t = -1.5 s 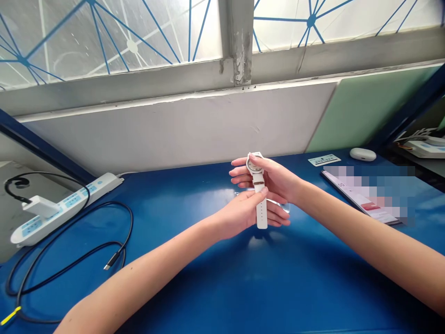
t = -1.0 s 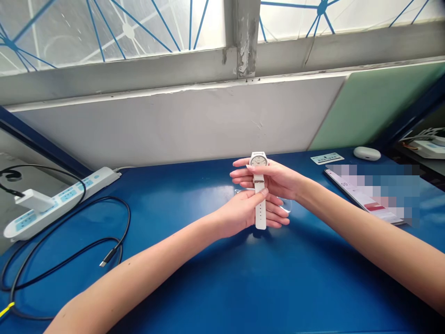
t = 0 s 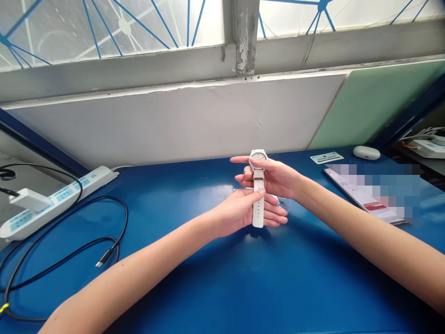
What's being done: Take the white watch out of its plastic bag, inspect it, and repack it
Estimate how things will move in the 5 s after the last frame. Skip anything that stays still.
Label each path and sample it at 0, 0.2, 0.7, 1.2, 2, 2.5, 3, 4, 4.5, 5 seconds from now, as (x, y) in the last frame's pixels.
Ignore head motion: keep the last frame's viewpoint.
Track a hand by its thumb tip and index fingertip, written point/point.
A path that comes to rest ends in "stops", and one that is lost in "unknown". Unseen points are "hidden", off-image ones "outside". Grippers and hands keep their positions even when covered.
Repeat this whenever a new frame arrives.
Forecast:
white wristwatch: (259, 173) (259, 170) (258, 172) (257, 173) (252, 165) (252, 170) (259, 176) (254, 167) (271, 190) (277, 193)
clear plastic bag with white card: (282, 205) (282, 205) (282, 205) (282, 205) (282, 205) (282, 205) (282, 205) (282, 205) (282, 205) (269, 202)
left hand: (271, 186)/(277, 204) (273, 187)/(275, 199) (272, 186)/(279, 199) (271, 187)/(276, 200) (261, 178)/(266, 178) (268, 180)/(271, 187) (276, 187)/(277, 205) (262, 174)/(264, 192) (264, 197)/(268, 195) (270, 215)/(268, 191)
right hand: (249, 158)/(234, 160) (263, 143)/(238, 155) (246, 156)/(239, 160) (247, 161)/(235, 164) (247, 157)/(244, 161) (246, 158)/(241, 163) (256, 143)/(236, 158) (256, 144)/(238, 151) (283, 198)/(272, 182) (291, 197)/(281, 191)

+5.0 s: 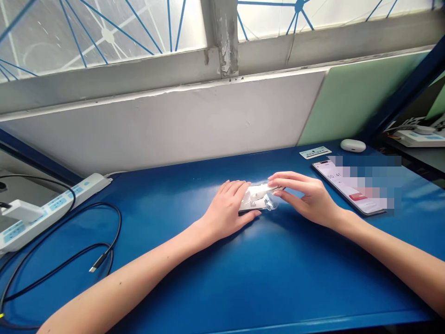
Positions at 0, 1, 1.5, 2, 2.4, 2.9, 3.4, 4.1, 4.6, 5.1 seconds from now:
right hand: (277, 194)/(267, 188) (275, 199)/(264, 196) (278, 198)/(266, 191) (279, 196)/(274, 196) (277, 199)/(269, 190) (269, 221)/(260, 208) (278, 193)/(270, 189) (271, 207)/(257, 196) (270, 209)/(255, 195) (266, 214)/(254, 198)

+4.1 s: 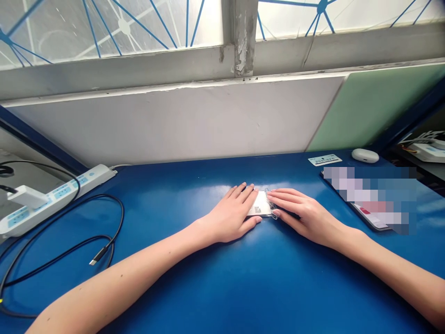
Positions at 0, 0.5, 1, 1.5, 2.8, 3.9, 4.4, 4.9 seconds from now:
clear plastic bag with white card: (259, 204) (259, 204) (259, 205) (260, 204) (271, 221) (269, 211) stops
left hand: (261, 220)/(260, 193) (261, 220)/(261, 192) (260, 217)/(259, 193) (262, 219)/(262, 194) (255, 224)/(262, 197) (263, 232)/(257, 189) (264, 232)/(253, 187) (265, 234)/(253, 187)
right hand: (278, 212)/(263, 200) (276, 215)/(262, 199) (272, 220)/(261, 202) (279, 203)/(264, 196) (283, 199)/(274, 194) (284, 233)/(272, 185) stops

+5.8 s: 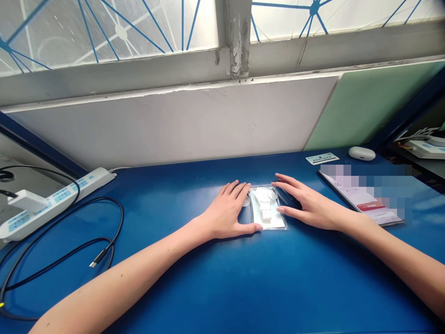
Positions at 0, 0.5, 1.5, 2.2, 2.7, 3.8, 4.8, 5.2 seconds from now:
white wristwatch: (266, 204) (266, 204) (252, 197) (253, 191) (257, 198) (254, 195) hidden hidden
clear plastic bag with white card: (267, 209) (266, 208) (253, 201) (252, 194) (252, 198) (251, 196) (255, 190) (253, 194)
left hand: (263, 231)/(252, 187) (262, 228)/(251, 187) (249, 217)/(243, 183) (237, 194)/(242, 183) (246, 213)/(247, 184) (246, 212)/(242, 186) (244, 204)/(239, 170) (245, 209)/(245, 183)
right hand: (281, 211)/(272, 185) (278, 213)/(271, 183) (265, 215)/(257, 178) (272, 190)/(268, 192) (272, 212)/(262, 182) (270, 210)/(262, 181) (271, 188)/(265, 183) (268, 199)/(262, 175)

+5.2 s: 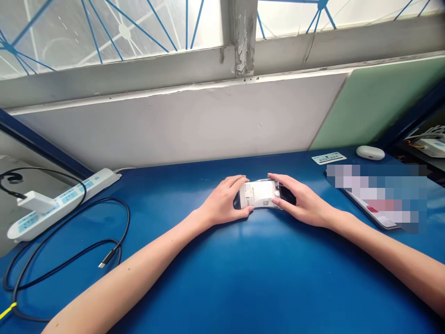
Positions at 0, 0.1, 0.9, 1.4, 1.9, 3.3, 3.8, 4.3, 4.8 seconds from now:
right hand: (274, 199)/(268, 175) (273, 204)/(267, 178) (274, 206)/(268, 180) (270, 202)/(264, 185) (276, 193)/(264, 177) (277, 198)/(267, 188) (275, 204)/(266, 195) (273, 201)/(267, 199) (273, 200)/(268, 199)

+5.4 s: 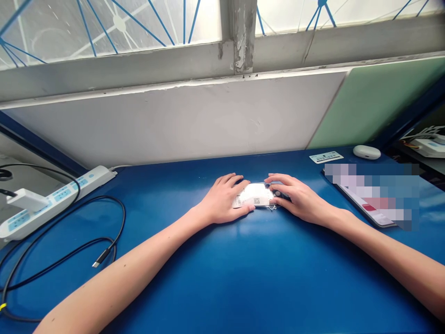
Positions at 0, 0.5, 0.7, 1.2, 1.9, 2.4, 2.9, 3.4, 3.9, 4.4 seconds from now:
white wristwatch: hidden (273, 193) (274, 193) (275, 193) (275, 193) (278, 185) (276, 177) (258, 168) (254, 161) (255, 178)
right hand: (272, 199)/(268, 196) (276, 196)/(271, 192) (279, 195)/(275, 192) (274, 202)/(266, 188) (275, 202)/(269, 190) (286, 188)/(281, 179) (289, 182)/(282, 172) (257, 173)/(257, 169) (252, 150)/(250, 163) (250, 151)/(232, 160)

